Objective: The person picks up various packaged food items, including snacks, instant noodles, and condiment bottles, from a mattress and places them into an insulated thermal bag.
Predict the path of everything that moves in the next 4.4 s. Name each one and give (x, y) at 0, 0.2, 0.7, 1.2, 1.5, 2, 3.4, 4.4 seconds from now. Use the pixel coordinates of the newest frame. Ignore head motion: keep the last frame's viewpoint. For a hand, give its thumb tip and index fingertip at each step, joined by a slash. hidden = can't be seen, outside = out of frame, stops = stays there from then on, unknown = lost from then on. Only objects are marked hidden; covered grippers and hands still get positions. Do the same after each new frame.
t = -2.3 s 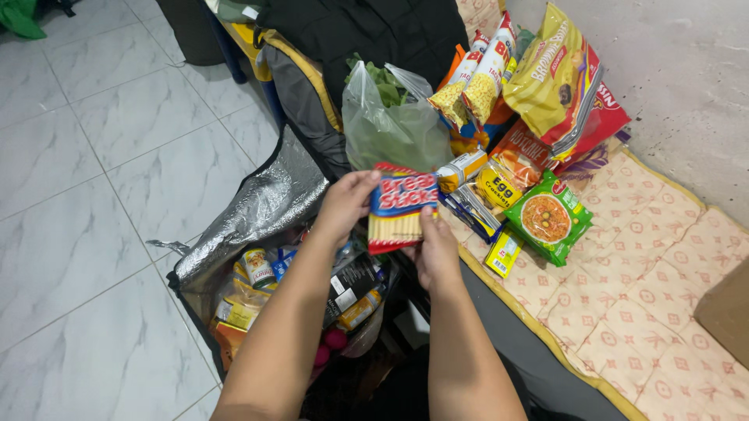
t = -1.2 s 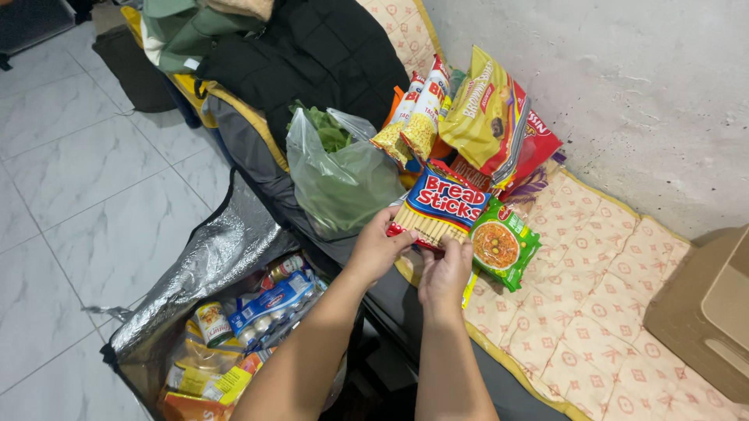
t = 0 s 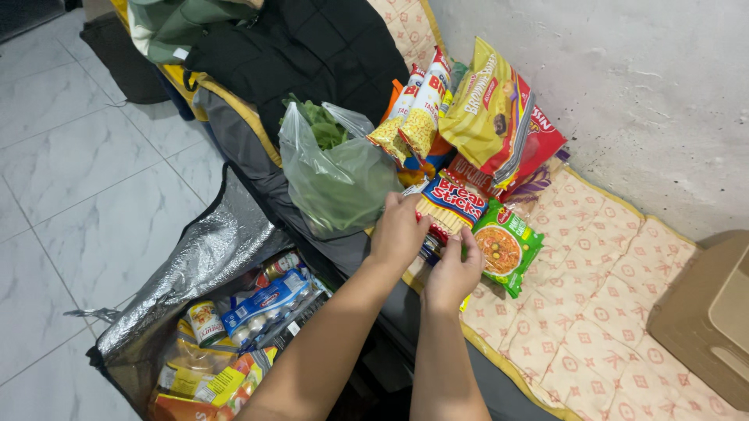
white and yellow Cashew Crunch cookie pack: (324, 348) (324, 348) (324, 348) (324, 348) (324, 348) (324, 348) (333, 310) (340, 229)
left hand: (428, 219)/(418, 195) (421, 216)/(411, 197) (331, 284)/(324, 284) (317, 345)/(312, 334) (313, 339)/(310, 325) (319, 371)/(309, 352) (338, 303)/(326, 287) (339, 225)/(328, 202)
right hand: (456, 237)/(461, 229) (452, 235)/(461, 227) (361, 238)/(367, 223) (343, 247)/(349, 232) (344, 247)/(351, 232) (345, 247)/(352, 231) (343, 256)/(351, 241) (377, 252)/(355, 255)

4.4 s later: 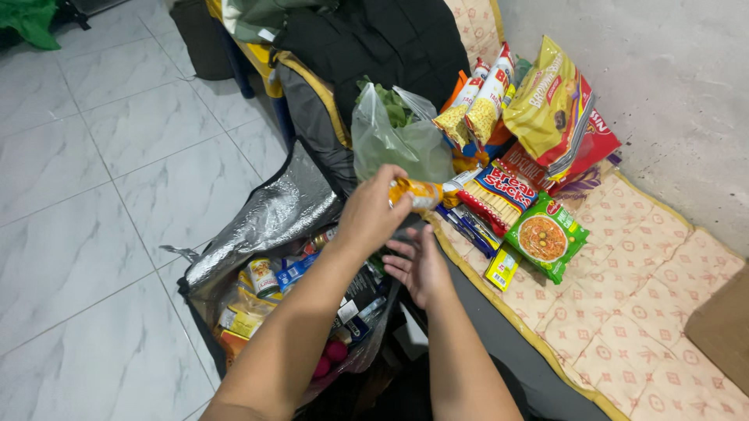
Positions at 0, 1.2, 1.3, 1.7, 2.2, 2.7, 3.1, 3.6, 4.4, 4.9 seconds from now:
white and yellow Cashew Crunch cookie pack: (415, 193) (384, 243) (398, 244) (460, 237) (611, 216) (578, 221) (594, 205) (502, 181) (474, 168) (478, 165)
left hand: (409, 193)/(401, 172) (354, 228)/(358, 217) (362, 229)/(366, 220) (412, 210)/(417, 214) (453, 212)/(455, 212) (440, 221)/(441, 220) (435, 219)/(436, 217) (489, 195)/(486, 175) (455, 175)/(443, 164) (367, 216)/(366, 212)
right hand: (430, 227)/(405, 231) (419, 241)/(418, 229) (432, 243)/(429, 230) (479, 255)/(480, 237) (621, 230)/(635, 229) (584, 234)/(600, 233) (608, 214)/(637, 215) (528, 172)/(535, 162) (486, 181)/(486, 174) (407, 216)/(398, 215)

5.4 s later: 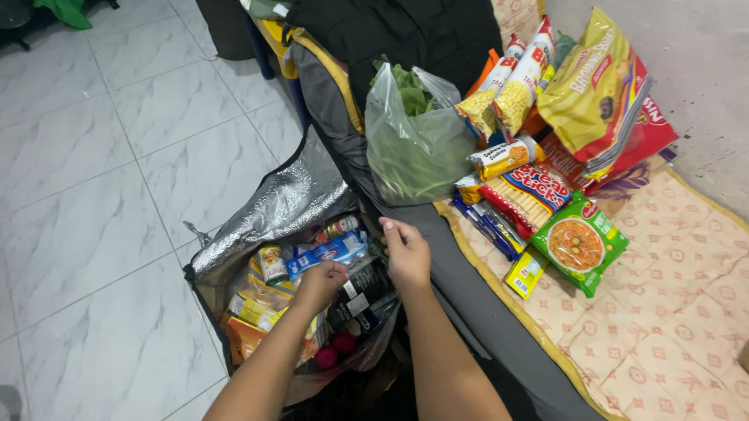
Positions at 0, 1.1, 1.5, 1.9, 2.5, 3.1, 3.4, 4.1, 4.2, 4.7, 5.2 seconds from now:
blue Kulina mayonnaise pouch: hidden hidden hidden hidden hidden (369, 223) (371, 229) (371, 228) (370, 228) (377, 229) (388, 234)
left hand: (347, 276)/(343, 272) (375, 331)/(377, 328) (380, 336)/(377, 329) (378, 325)/(381, 318) (375, 243)/(376, 241) (366, 185)/(376, 180) (338, 196)/(338, 187) (365, 212)/(373, 217) (364, 211)/(372, 216) (361, 199)/(372, 199) (373, 203)/(383, 207)
right hand: (387, 223)/(381, 220) (393, 211)/(385, 208) (393, 209)/(385, 206) (393, 212)/(384, 209) (389, 227)/(385, 222) (353, 243)/(369, 219) (366, 241)/(366, 223) (367, 238)/(365, 223) (369, 236)/(365, 225) (401, 219)/(379, 216) (411, 215)/(399, 222)

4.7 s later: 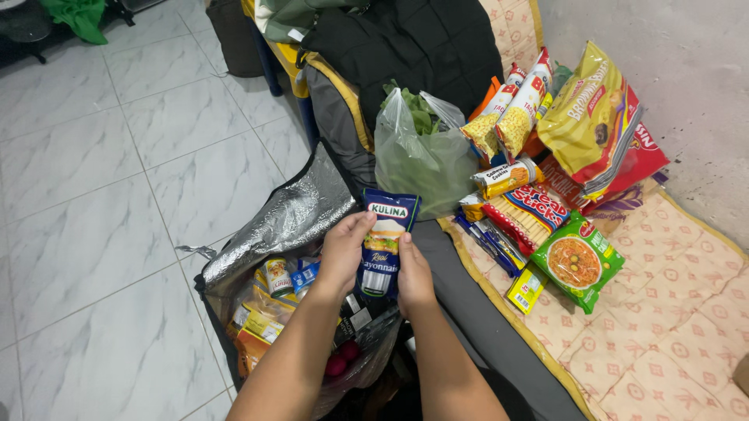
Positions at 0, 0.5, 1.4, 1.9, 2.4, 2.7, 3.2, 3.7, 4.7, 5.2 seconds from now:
blue Kulina mayonnaise pouch: (385, 243) (396, 248) (410, 246) (421, 243) (443, 233) (451, 238) (520, 216) (554, 206) (668, 241) (668, 234)
left hand: (370, 214)/(381, 214) (382, 218)/(391, 222) (395, 206)/(394, 203) (407, 219)/(400, 207) (434, 254)/(429, 250) (441, 262)/(432, 255) (496, 262)/(490, 216) (549, 230)/(525, 198) (627, 260)/(605, 235) (665, 226)/(653, 215)
right hand: (408, 234)/(386, 231) (417, 230)/(405, 237) (434, 231)/(418, 235) (449, 231)/(432, 231) (466, 224)/(456, 215) (467, 224)/(459, 219) (558, 239)/(552, 221) (563, 248)/(566, 240) (639, 257)/(667, 252) (649, 245)/(679, 242)

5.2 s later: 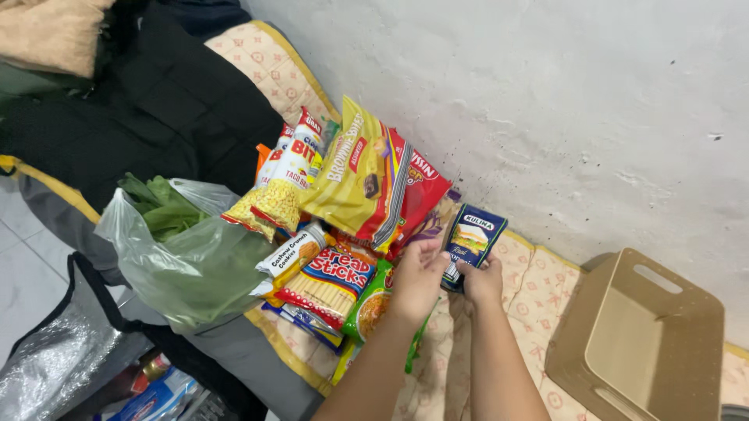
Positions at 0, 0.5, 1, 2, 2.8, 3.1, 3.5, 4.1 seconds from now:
blue Kulina mayonnaise pouch: (470, 246) (456, 249) (452, 257) stops
left hand: (447, 254)/(440, 244) (442, 256)/(433, 245) (342, 236)/(342, 229) (165, 400)/(166, 399) outside outside outside outside/(95, 404)
right hand: (460, 260)/(481, 250) (442, 266)/(472, 263) (352, 229)/(358, 215) (201, 358)/(205, 348) (201, 350)/(207, 343) (199, 353)/(205, 347) stops

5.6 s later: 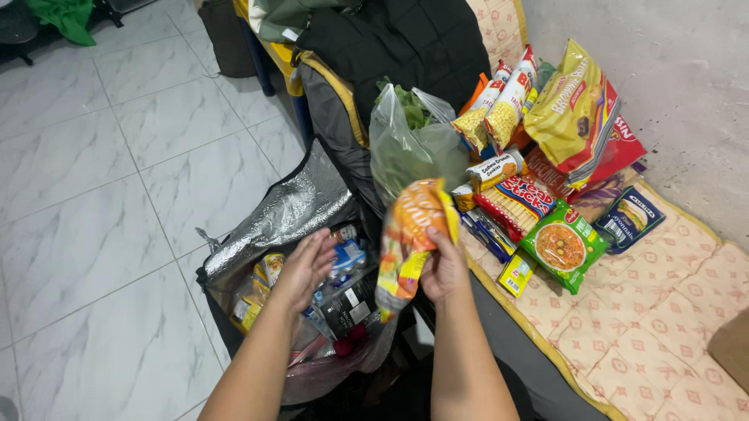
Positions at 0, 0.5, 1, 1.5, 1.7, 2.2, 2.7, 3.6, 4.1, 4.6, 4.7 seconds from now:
orange Kulina bread crumbs bag: (413, 243) (376, 262) (360, 231) (365, 235) (373, 232) (371, 240) (376, 232) (378, 200) (391, 191) (415, 181) (423, 178)
left hand: (319, 236)/(330, 231) (349, 268)/(365, 252) (348, 244)/(349, 231) (350, 245)/(348, 234) (352, 244)/(350, 234) (343, 202)/(353, 197) (347, 188)/(345, 178) (349, 223)/(353, 217) (364, 260)/(360, 228) (373, 246)/(371, 222) (380, 244)/(378, 220)
right hand: (430, 230)/(434, 209) (421, 225)/(404, 221) (403, 233)/(399, 232) (422, 229)/(413, 231) (405, 230)/(407, 223) (383, 250)/(387, 233) (392, 239)/(393, 232) (378, 256)/(391, 229) (388, 247)/(397, 229) (407, 238)/(416, 221) (412, 234)/(421, 218)

